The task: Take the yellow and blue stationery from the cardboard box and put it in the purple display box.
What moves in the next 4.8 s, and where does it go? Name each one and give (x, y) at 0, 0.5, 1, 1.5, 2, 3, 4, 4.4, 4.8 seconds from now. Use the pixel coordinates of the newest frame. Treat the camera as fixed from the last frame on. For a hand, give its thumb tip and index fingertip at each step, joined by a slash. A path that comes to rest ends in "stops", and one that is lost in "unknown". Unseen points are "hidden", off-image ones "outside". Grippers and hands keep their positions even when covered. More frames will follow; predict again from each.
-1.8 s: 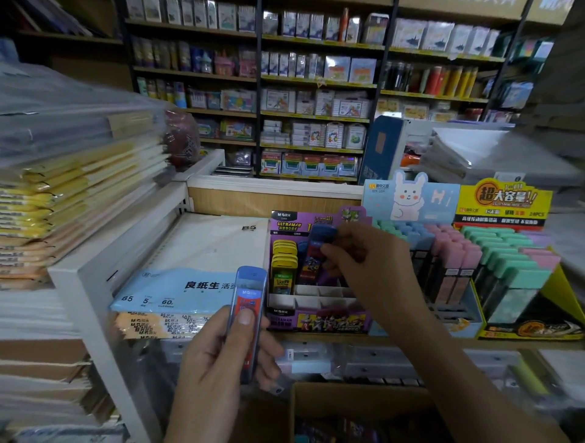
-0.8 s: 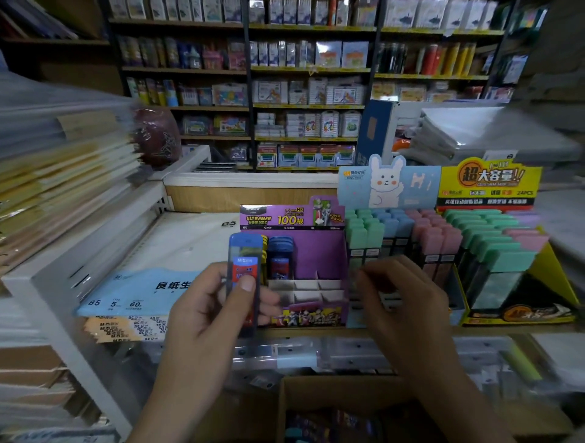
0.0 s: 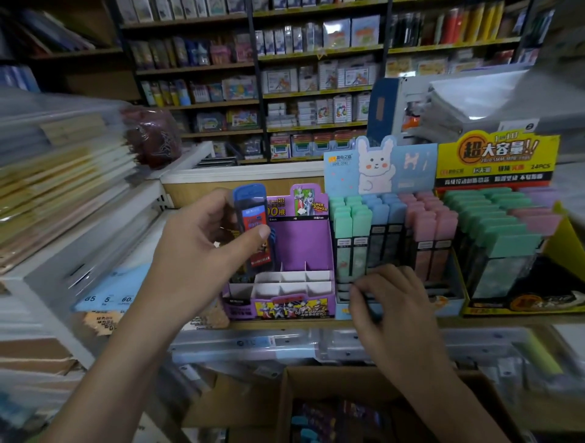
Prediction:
blue pencil lead case: (254, 228) (262, 233) (263, 236) (265, 238) (265, 256) (263, 269) stops
yellow pencil lead case: hidden hidden hidden hidden hidden hidden hidden (424, 417) (415, 428)
blue pencil lead case: hidden hidden hidden hidden hidden (375, 421) (375, 421) (373, 413) (376, 435)
left hand: (267, 228)/(265, 204) (270, 235)/(268, 214) (273, 244)/(267, 207) (270, 234)/(266, 208) (274, 256)/(275, 226) (348, 365)/(350, 364) (369, 435)/(362, 397) (357, 431)/(355, 393) outside/(356, 422)
right hand: (358, 291)/(357, 296) (359, 289)/(356, 297) (358, 289)/(356, 296) (358, 290)/(355, 295) (359, 290)/(357, 295) (402, 370)/(405, 388) (447, 434)/(438, 395) (446, 430)/(434, 405) (431, 440)/(421, 411)

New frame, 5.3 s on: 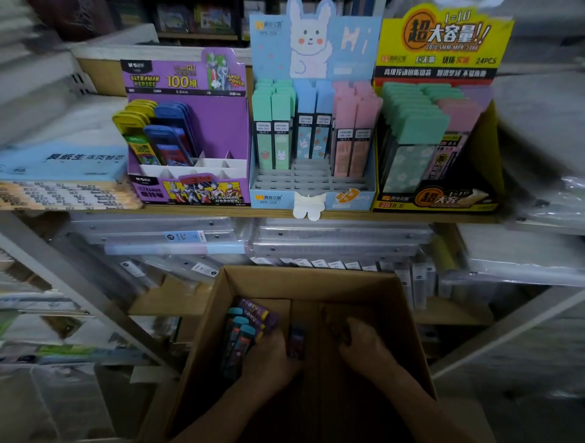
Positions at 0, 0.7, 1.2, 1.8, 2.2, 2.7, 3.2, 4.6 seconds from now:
yellow pencil lead case: (336, 329) (319, 345) (312, 343) (311, 327) (288, 295) (235, 263) (173, 196) (135, 113)
yellow pencil lead case: hidden hidden (303, 337) (295, 313) (288, 290) (231, 249) (154, 186) (30, 129)
blue pencil lead case: (296, 342) (299, 338) (295, 337) (300, 323) (272, 293) (206, 246) (113, 160) outside
blue pencil lead case: hidden hidden hidden hidden hidden (206, 247) (112, 173) outside
left hand: (309, 355)/(287, 335) (306, 351)/(302, 347) (293, 353)/(298, 351) (300, 330)/(296, 328) (288, 292)/(302, 289) (236, 260)/(253, 252) (124, 187)/(181, 177) (11, 130)/(48, 126)
right hand: (341, 340)/(340, 323) (315, 345)/(320, 348) (302, 353)/(306, 344) (304, 335)/(299, 325) (286, 301)/(272, 285) (230, 263)/(215, 236) (164, 204)/(169, 166) (135, 110)/(114, 60)

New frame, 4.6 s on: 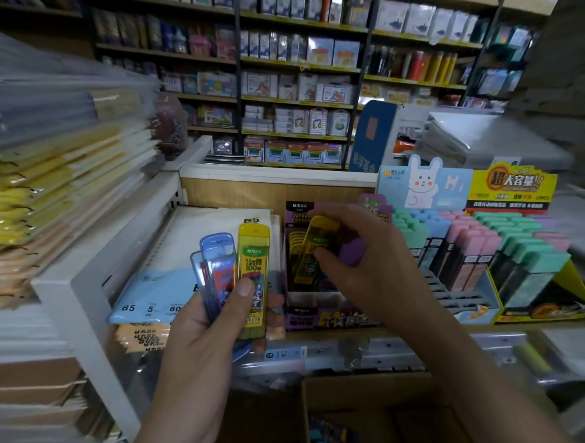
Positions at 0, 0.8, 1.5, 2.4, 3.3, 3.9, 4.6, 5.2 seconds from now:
yellow pencil lead case: (314, 251) (304, 268) hidden hidden hidden hidden hidden hidden
yellow pencil lead case: (252, 281) (250, 282) (281, 301) (314, 263) (303, 276) (304, 280) stops
blue pencil lead case: (222, 281) (219, 279) (244, 289) (224, 314) (251, 303) (327, 324) (383, 267) (341, 260)
blue pencil lead case: (205, 289) (201, 287) (222, 302) (202, 308) (229, 297) (298, 313) (279, 333) (257, 321)
left hand: (246, 287)/(259, 274) (243, 291)/(256, 277) (275, 298)/(283, 298) (213, 290)/(250, 301) (241, 280)/(273, 296) (322, 305)/(342, 311) (285, 306)/(311, 317) (265, 308)/(273, 309)
right hand: (317, 250)/(310, 211) (304, 279)/(306, 244) (315, 257)/(299, 250) (332, 239)/(331, 227) (305, 271)/(315, 242) (381, 254)/(360, 265) (405, 239)/(403, 229) (350, 241)/(349, 223)

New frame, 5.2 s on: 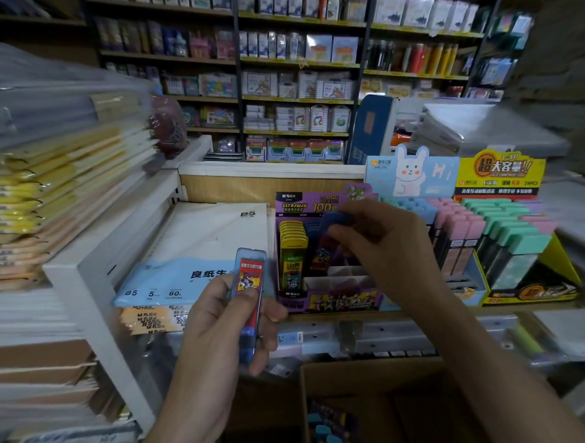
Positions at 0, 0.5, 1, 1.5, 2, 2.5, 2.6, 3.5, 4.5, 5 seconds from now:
blue pencil lead case: (326, 245) (320, 257) (319, 264) hidden hidden hidden hidden hidden hidden hidden
blue pencil lead case: (247, 301) (265, 281) (294, 250) (313, 230) (323, 246) (321, 254) stops
left hand: (253, 288)/(261, 290) (277, 285)/(274, 278) (296, 252)/(292, 245) (313, 235)/(317, 204) (321, 244)/(341, 201) (315, 271)/(325, 234) (314, 271)/(325, 233) (345, 336)/(354, 324) outside outside
right hand: (334, 228)/(334, 211) (321, 253)/(335, 229) (337, 263)/(338, 258) (361, 276)/(361, 277) (368, 282)/(367, 284) (367, 285)/(367, 285) (368, 284)/(368, 285) (408, 338)/(403, 350) outside outside

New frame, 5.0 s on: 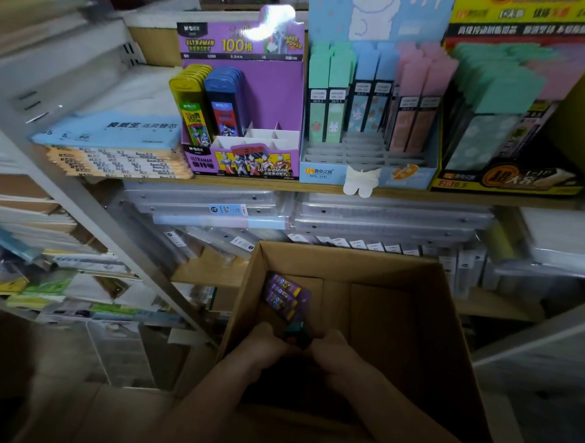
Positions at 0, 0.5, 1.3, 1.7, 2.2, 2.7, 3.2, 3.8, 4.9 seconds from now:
teal pencil lead case: hidden hidden (319, 294) (313, 233) (276, 92) (252, 56) (256, 81) (221, 60) (221, 60)
teal pencil lead case: hidden hidden (294, 297) (259, 237) (181, 152) (132, 90) (130, 87) (134, 95) (246, 56)
teal pencil lead case: hidden hidden hidden (236, 224) (158, 132) (111, 75) (111, 70) (116, 80) (121, 107)
left hand: (300, 352)/(284, 338) (299, 347)/(291, 337) (311, 288)/(315, 271) (276, 220)/(280, 214) (185, 111)/(196, 133) (129, 63)/(156, 80) (121, 58)/(158, 72) (130, 66)/(165, 78) (120, 65)/(149, 97)
right hand: (302, 357)/(301, 345) (300, 355)/(302, 340) (310, 296)/(309, 271) (312, 196)/(311, 217) (285, 65)/(294, 40) (265, 37)/(252, 10) (260, 78)/(263, 64) (233, 42)/(232, 45) (262, 44)/(258, 23)

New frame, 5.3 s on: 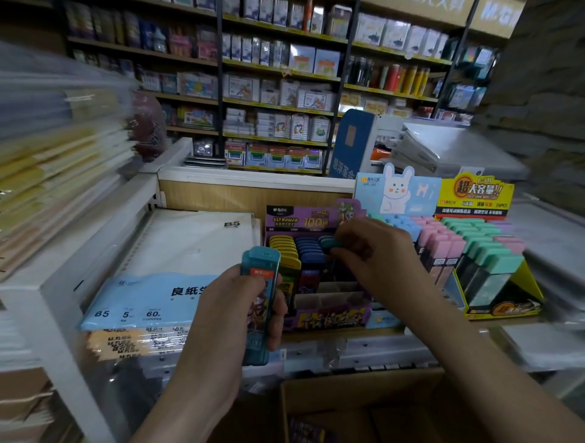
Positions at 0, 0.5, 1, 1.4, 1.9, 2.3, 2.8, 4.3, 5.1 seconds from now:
teal pencil lead case: (261, 303) (277, 294) (311, 293) (350, 257) (344, 243) (339, 242) (334, 256) hidden hidden
teal pencil lead case: (257, 284) (257, 282) (285, 291) (267, 302) (249, 290) (248, 285) (256, 282) (364, 240) (347, 258)
left hand: (261, 278)/(282, 284) (278, 269)/(293, 267) (311, 275)/(318, 262) (272, 266)/(295, 277) (254, 258)/(273, 266) (249, 253)/(272, 258) (259, 254)/(274, 247) (365, 231)/(373, 203) (343, 230)/(354, 223)
right hand: (334, 251)/(336, 238) (347, 241)/(343, 231) (330, 260)/(329, 259) (372, 227)/(372, 220) (354, 219)/(354, 210) (351, 223)/(349, 211) (336, 255)/(338, 242) (388, 293)/(387, 295) (392, 294)/(388, 297)

